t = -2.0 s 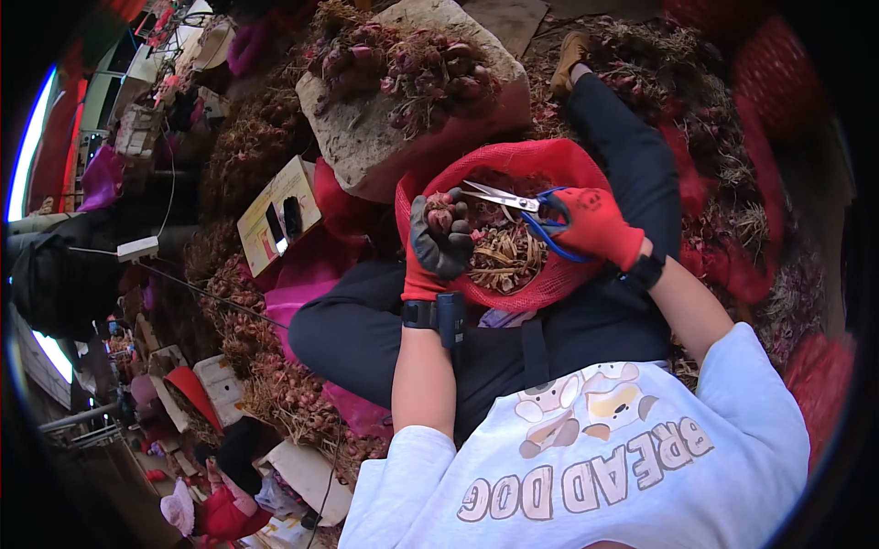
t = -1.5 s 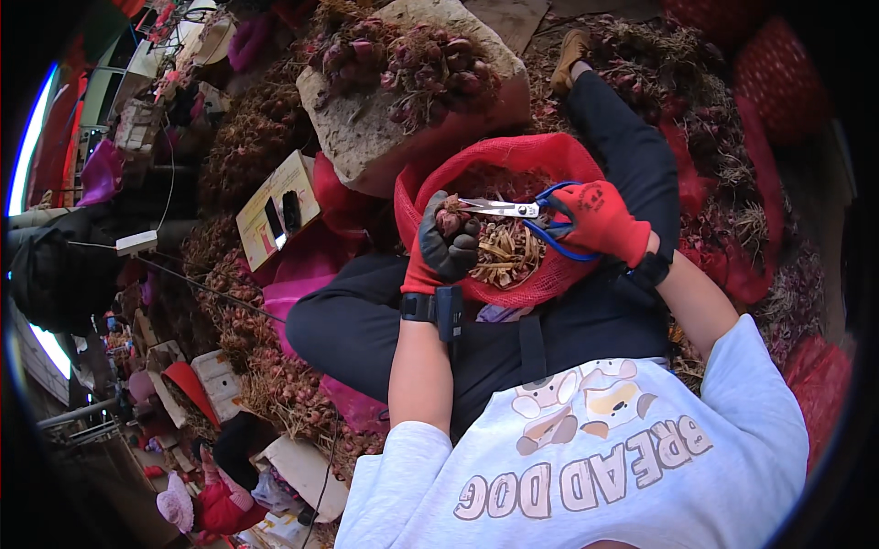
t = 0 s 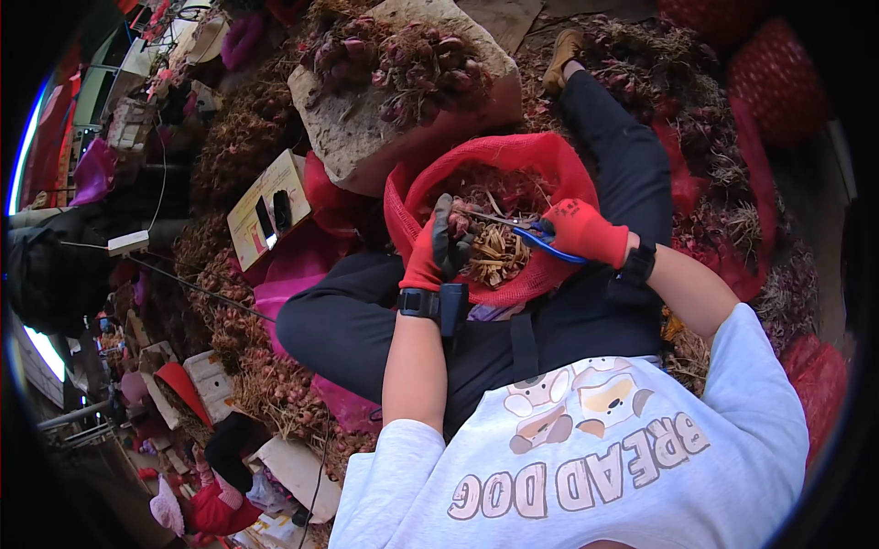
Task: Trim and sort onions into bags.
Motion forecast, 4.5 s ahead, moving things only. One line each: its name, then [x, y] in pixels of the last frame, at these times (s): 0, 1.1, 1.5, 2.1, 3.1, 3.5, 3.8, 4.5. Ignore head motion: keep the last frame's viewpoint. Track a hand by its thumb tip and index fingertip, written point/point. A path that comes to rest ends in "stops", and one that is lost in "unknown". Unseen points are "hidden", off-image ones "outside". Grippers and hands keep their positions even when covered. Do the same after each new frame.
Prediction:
blue-handled scissors: [523, 228] [526, 212] [524, 212] [524, 207] [490, 168] [479, 162] [505, 179] [524, 208]
small cluster of red onions: [457, 220] [460, 212] [459, 212] [463, 214] [468, 211] [477, 213] [465, 205] [458, 213]
left hand: [447, 194]/[461, 208] [437, 193]/[452, 197] [437, 194]/[451, 195] [440, 195]/[452, 204] [456, 201]/[462, 198] [468, 204]/[472, 192] [454, 202]/[456, 187] [431, 192]/[455, 181]
right hand: [537, 242]/[547, 230] [536, 231]/[554, 219] [537, 232]/[554, 217] [528, 234]/[551, 223] [495, 201]/[494, 201] [486, 202]/[482, 194] [508, 202]/[513, 198] [540, 226]/[539, 208]

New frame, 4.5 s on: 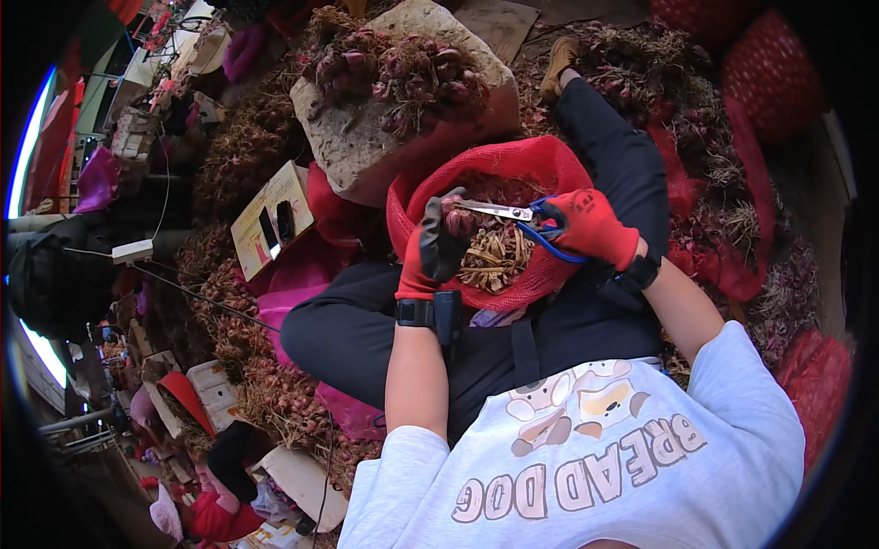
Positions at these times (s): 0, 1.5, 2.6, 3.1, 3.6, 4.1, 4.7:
blue-handled scissors: [523, 214] [525, 218] [530, 221] [529, 220] [525, 217] [484, 172] [486, 176]
small cluster of red onions: [459, 221] [449, 221] [452, 230] [452, 231] [465, 222] [472, 220] [488, 223]
left hand: [431, 201]/[455, 190] [429, 197]/[453, 195] [450, 206]/[464, 220] [451, 207]/[466, 218] [447, 202]/[463, 210] [464, 227]/[459, 199] [459, 217]/[467, 211]
right hand: [539, 232]/[537, 214] [540, 236]/[544, 216] [548, 234]/[553, 209] [548, 236]/[550, 206] [528, 241]/[527, 227] [488, 205]/[476, 209] [500, 203]/[491, 208]

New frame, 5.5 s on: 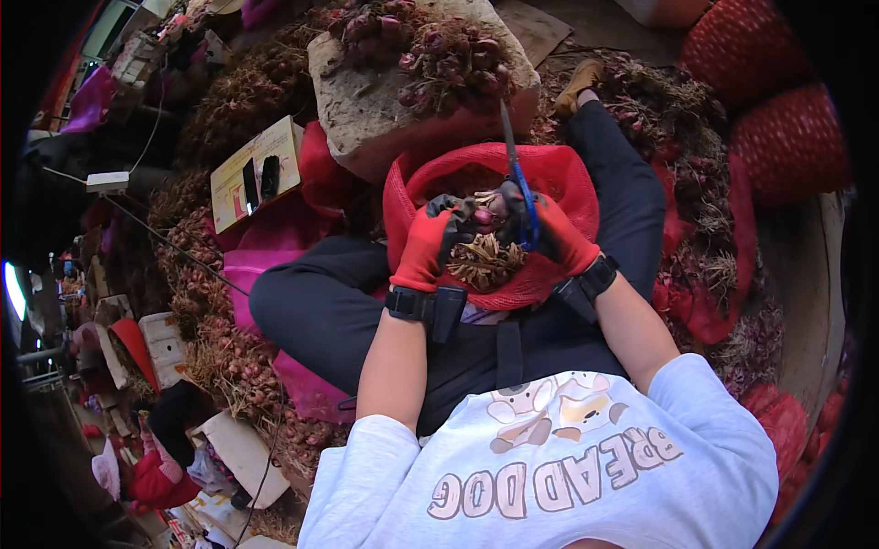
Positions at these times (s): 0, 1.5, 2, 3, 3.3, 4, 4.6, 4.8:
blue-handled scissors: [515, 165] [514, 163] [496, 170] [515, 172] [518, 174] [511, 167] [527, 173] [536, 167]
left hand: [465, 216]/[471, 210] [480, 197]/[492, 187] [466, 208]/[472, 205] [459, 199]/[468, 206] [463, 203]/[464, 203] [491, 216]/[499, 202] [473, 222]/[473, 204] [451, 199]/[442, 183]
right hand: [519, 194]/[497, 193] [506, 202]/[500, 194] [494, 213]/[487, 188] [498, 208]/[489, 198] [504, 211]/[488, 204] [511, 197]/[495, 197] [511, 200]/[502, 187] [520, 195]/[506, 181]

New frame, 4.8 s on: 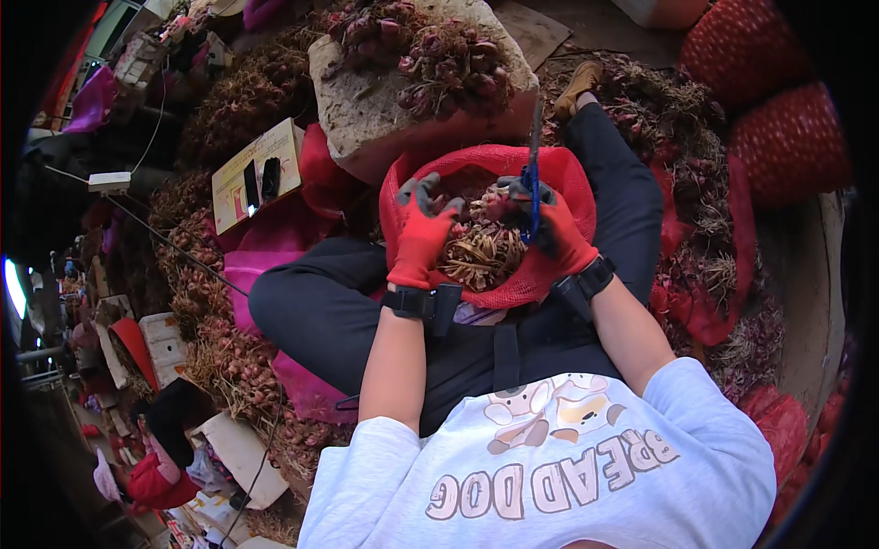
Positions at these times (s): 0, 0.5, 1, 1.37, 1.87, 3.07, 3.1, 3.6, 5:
blue-handled scissors: [533, 169] [546, 158] [529, 169] [527, 167] [525, 166] [514, 183] [511, 185] [501, 198] [502, 203]
small cluster of red onions: [496, 205] [507, 203] [504, 208] [491, 204] [503, 208] [512, 226] [512, 229] [510, 236] [511, 239]
left hand: [449, 201]/[439, 185] [495, 214]/[488, 188] [501, 228]/[496, 195] [486, 209]/[481, 194] [480, 216]/[475, 185] [482, 221]/[483, 210] [486, 224]/[488, 211] [498, 254]/[505, 234] [492, 254]/[493, 246]
right hand: [517, 196]/[503, 183] [526, 191]/[510, 175] [515, 198]/[504, 185] [521, 195]/[506, 194] [523, 205]/[506, 203] [518, 210]/[502, 209] [519, 210]/[503, 208] [508, 224]/[501, 227] [511, 235]/[503, 229]

